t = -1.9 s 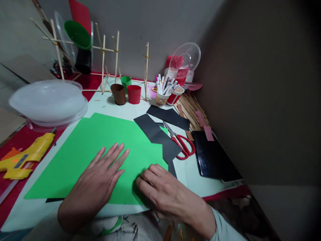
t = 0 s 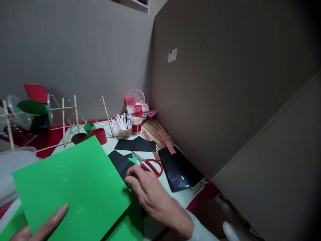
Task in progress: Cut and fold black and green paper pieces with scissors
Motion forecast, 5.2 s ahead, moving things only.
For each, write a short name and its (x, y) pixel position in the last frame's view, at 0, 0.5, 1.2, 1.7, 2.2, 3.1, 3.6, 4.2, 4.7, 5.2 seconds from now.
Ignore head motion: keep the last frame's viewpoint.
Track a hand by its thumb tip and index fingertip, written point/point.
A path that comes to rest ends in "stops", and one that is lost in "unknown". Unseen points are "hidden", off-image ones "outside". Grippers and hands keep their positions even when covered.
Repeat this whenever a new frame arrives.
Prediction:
red-handled scissors: (147, 163) (146, 162) (124, 181) (125, 190) (125, 190) (129, 185) (127, 188) (127, 187) (128, 186) (129, 184)
creased green paper sheet: hidden hidden (46, 190) (56, 186) (55, 185) (61, 187) (54, 187) (55, 186) (57, 188) (60, 189)
right hand: (128, 177)/(129, 180) (156, 171)/(150, 168) (133, 179)/(111, 191) (135, 185)/(114, 202) (135, 184)/(111, 210) (129, 176)/(113, 200) (126, 179)/(117, 203) (128, 178)/(122, 189) (129, 177)/(119, 184) (126, 176)/(121, 181)

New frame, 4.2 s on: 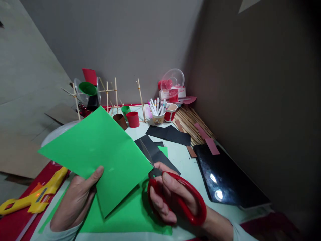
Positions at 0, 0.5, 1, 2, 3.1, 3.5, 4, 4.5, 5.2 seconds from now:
red-handled scissors: (160, 179) (160, 177) (161, 176) (165, 176) (167, 175) (164, 174) (162, 170) (179, 158) (173, 137)
creased green paper sheet: (101, 155) (102, 157) (104, 158) (109, 169) (110, 168) (107, 167) (105, 169) (107, 200) (121, 188)
left hand: (110, 168)/(104, 152) (109, 169)/(102, 152) (108, 168)/(106, 155) (107, 173)/(102, 155) (107, 172)/(104, 154) (104, 171)/(99, 154) (103, 172)/(99, 155) (96, 188)/(105, 173) (105, 200)/(105, 179)
right hand: (163, 172)/(154, 179) (165, 171)/(151, 172) (160, 168)/(153, 170) (165, 166)/(147, 163) (168, 164)/(153, 168) (165, 164)/(159, 172) (165, 162)/(159, 166) (163, 169)/(169, 148) (156, 144)/(168, 133)

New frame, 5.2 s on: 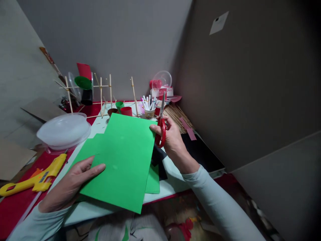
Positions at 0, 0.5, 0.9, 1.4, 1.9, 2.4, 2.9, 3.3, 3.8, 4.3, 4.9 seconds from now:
red-handled scissors: (161, 122) (163, 135) (144, 146) (150, 125) (146, 127) (135, 139) (137, 139) (137, 139) (137, 139) (137, 140) (140, 138)
creased green paper sheet: (123, 159) (114, 168) (102, 166) (112, 128) (112, 132) (85, 121) (87, 122) (88, 122) (86, 121) (87, 122) (90, 121)
left hand: (110, 168)/(107, 158) (100, 165)/(100, 154) (97, 160)/(96, 150) (100, 140)/(101, 132) (107, 138)/(105, 133) (88, 131)/(85, 127) (90, 130)/(87, 127) (91, 130)/(87, 126) (90, 130)/(87, 127) (91, 130)/(88, 126) (99, 133)/(95, 128)
right hand: (149, 126)/(158, 120) (161, 142)/(161, 129) (152, 148)/(144, 143) (137, 128)/(147, 119) (137, 128)/(144, 123) (141, 134)/(127, 156) (141, 133)/(128, 156) (140, 133)/(128, 156) (140, 133)/(128, 157) (141, 136)/(127, 156) (142, 132)/(127, 151)

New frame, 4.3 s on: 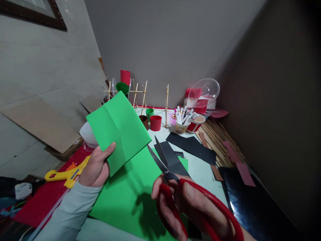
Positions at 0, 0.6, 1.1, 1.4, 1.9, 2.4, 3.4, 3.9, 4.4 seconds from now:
red-handled scissors: (174, 181) (177, 178) (174, 179) (176, 176) (177, 177) (174, 173) (180, 171) (183, 166) (183, 168)
creased green paper sheet: (118, 130) (121, 131) (118, 130) (123, 133) (124, 136) (124, 137) (124, 138) (125, 145) (126, 152)
left hand: (120, 141)/(118, 133) (127, 148)/(124, 138) (127, 150)/(123, 141) (132, 154)/(123, 155) (130, 154)/(127, 152) unknown
right hand: (182, 180)/(154, 197) (183, 171)/(156, 189) (174, 173)/(159, 189) (182, 175)/(160, 175) (180, 172)/(159, 170) (179, 171)/(157, 158) (181, 167)/(163, 157) (172, 165)/(175, 157) (187, 179)/(182, 167)

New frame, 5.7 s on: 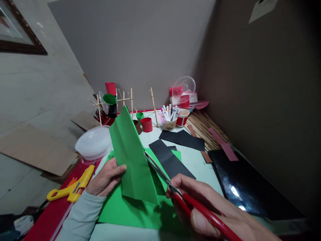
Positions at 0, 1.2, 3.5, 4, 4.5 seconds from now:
red-handled scissors: hidden hidden hidden (162, 195) (182, 177)
creased green paper sheet: (131, 158) (132, 156) hidden (133, 159) (130, 183)

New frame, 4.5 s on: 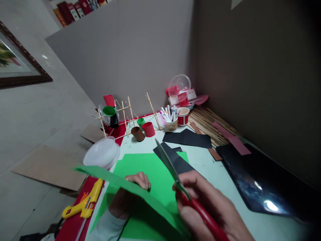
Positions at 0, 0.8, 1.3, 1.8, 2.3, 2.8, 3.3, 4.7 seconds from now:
red-handled scissors: (190, 180) (208, 160) (218, 164) stops
creased green paper sheet: (135, 193) (142, 179) (146, 176) (140, 191) (134, 224) (150, 208) (147, 194) (151, 198)
left hand: (136, 185)/(141, 189) (138, 187)/(138, 173) (131, 193)/(133, 179) (137, 213)/(143, 210) (118, 240)/(132, 218) (125, 208)/(122, 222) (129, 198)/(127, 190) (131, 194)/(133, 189)

